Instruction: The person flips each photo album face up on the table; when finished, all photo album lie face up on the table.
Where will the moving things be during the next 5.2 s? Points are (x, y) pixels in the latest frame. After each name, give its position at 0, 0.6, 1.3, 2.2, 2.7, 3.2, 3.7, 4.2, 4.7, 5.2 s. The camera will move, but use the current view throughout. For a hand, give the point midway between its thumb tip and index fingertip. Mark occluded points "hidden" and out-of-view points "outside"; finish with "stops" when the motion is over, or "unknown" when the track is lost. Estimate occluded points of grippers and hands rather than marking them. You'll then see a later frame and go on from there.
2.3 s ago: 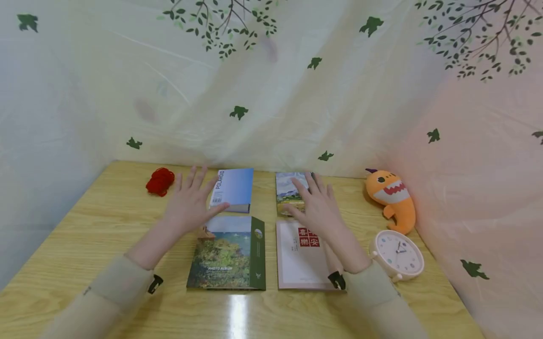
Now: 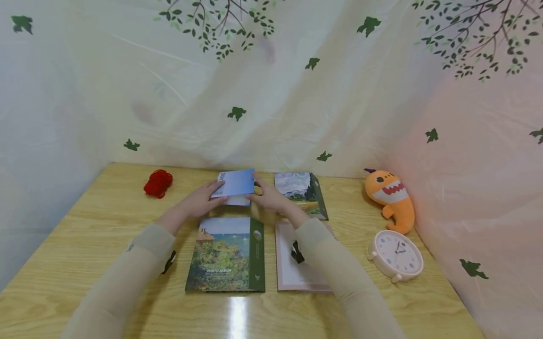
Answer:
blue Polaroid photo album: (233, 186) (236, 185) (238, 182) (243, 180) (238, 183) (233, 184) (231, 187) (231, 190) stops
left hand: (226, 189) (229, 189) (233, 191) (239, 176) (235, 182) (227, 182) (221, 188) (216, 193) (216, 196) (218, 192)
right hand: (250, 183) (251, 180) (244, 181) (247, 180) (246, 186) (242, 193) (243, 200) (244, 206) (244, 206) (253, 197)

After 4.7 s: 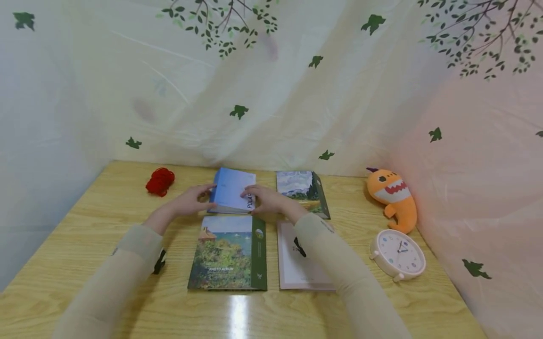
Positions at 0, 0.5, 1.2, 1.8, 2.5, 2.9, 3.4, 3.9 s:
left hand: (218, 194) (220, 190) (261, 188) (292, 200) (290, 213) unknown
right hand: (246, 205) (255, 196) (296, 185) (321, 194) (319, 203) (318, 203) (317, 202) (318, 196)

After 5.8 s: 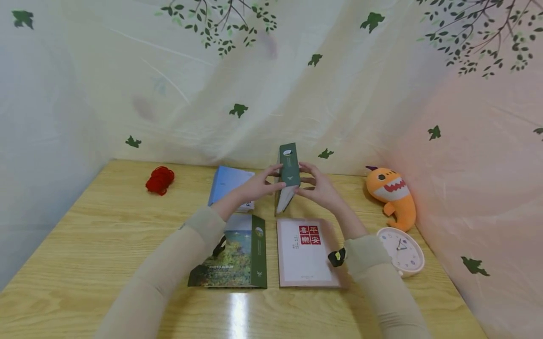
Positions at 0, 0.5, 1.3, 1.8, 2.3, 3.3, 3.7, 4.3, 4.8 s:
wheat field painting photo album: (288, 178) (279, 177) (283, 177) (287, 179) (287, 181) (292, 186) (290, 189) stops
left hand: (285, 174) (279, 172) (283, 174) (285, 179) (281, 180) (283, 186) (278, 192) (277, 197) (274, 200)
right hand: (297, 176) (287, 179) (288, 182) (292, 185) (295, 195) (302, 202) (301, 204) stops

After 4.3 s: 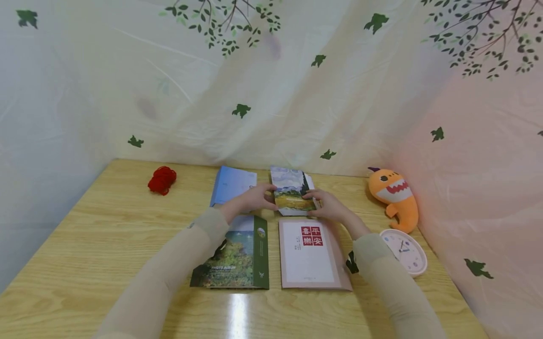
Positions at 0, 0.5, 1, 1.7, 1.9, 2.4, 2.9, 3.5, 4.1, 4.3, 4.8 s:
green coastal garden photo album: (232, 252) (232, 252) (232, 252) (230, 252) (230, 253) (230, 252) (232, 249) (233, 249) (237, 247) (239, 246) (251, 238)
left hand: (279, 197) (276, 201) (255, 211) (245, 225) (245, 225) (245, 225) (242, 223) (245, 219) (246, 214) (247, 213) (250, 205)
right hand: (306, 205) (304, 209) (288, 227) (260, 262) (257, 265) (257, 263) (257, 258) (256, 257) (256, 252) (257, 251) (262, 246)

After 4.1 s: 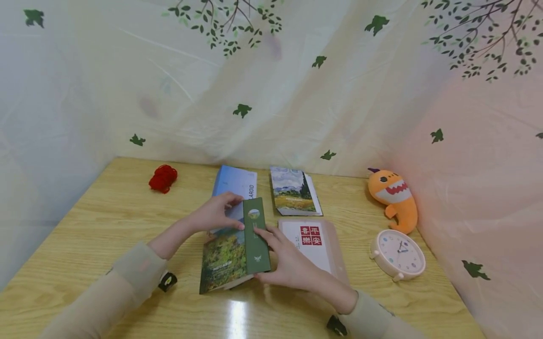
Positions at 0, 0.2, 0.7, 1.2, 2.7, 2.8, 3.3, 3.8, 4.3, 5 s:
green coastal garden photo album: (237, 245) (239, 244) (250, 236) (258, 232) (246, 239) (244, 240) (239, 246) (234, 251) (231, 249) (227, 250)
left hand: (246, 212) (247, 211) (250, 204) (251, 202) (239, 208) (237, 209) (226, 214) (216, 220) (215, 221) (208, 236)
right hand: (255, 250) (256, 249) (261, 244) (266, 238) (252, 257) (251, 261) (247, 267) (246, 269) (247, 266) (242, 269)

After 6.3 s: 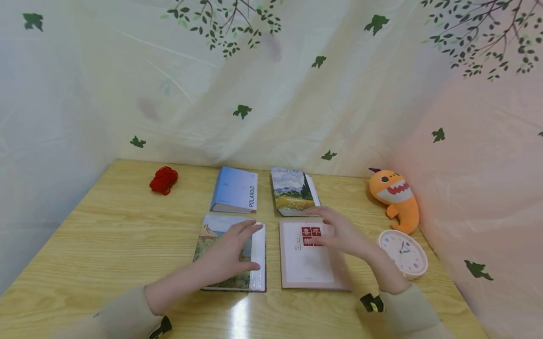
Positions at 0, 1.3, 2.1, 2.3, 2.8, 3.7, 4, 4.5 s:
pink photo album with red characters: (312, 254) (313, 255) (314, 252) (314, 252) (313, 250) (304, 243) (298, 241) (287, 238)
left hand: (262, 244) (281, 261) (281, 261) (283, 262) (293, 256) (294, 235) (290, 230) (282, 224)
right hand: (308, 226) (324, 227) (321, 220) (322, 219) (326, 207) (326, 195) (318, 198) (299, 214)

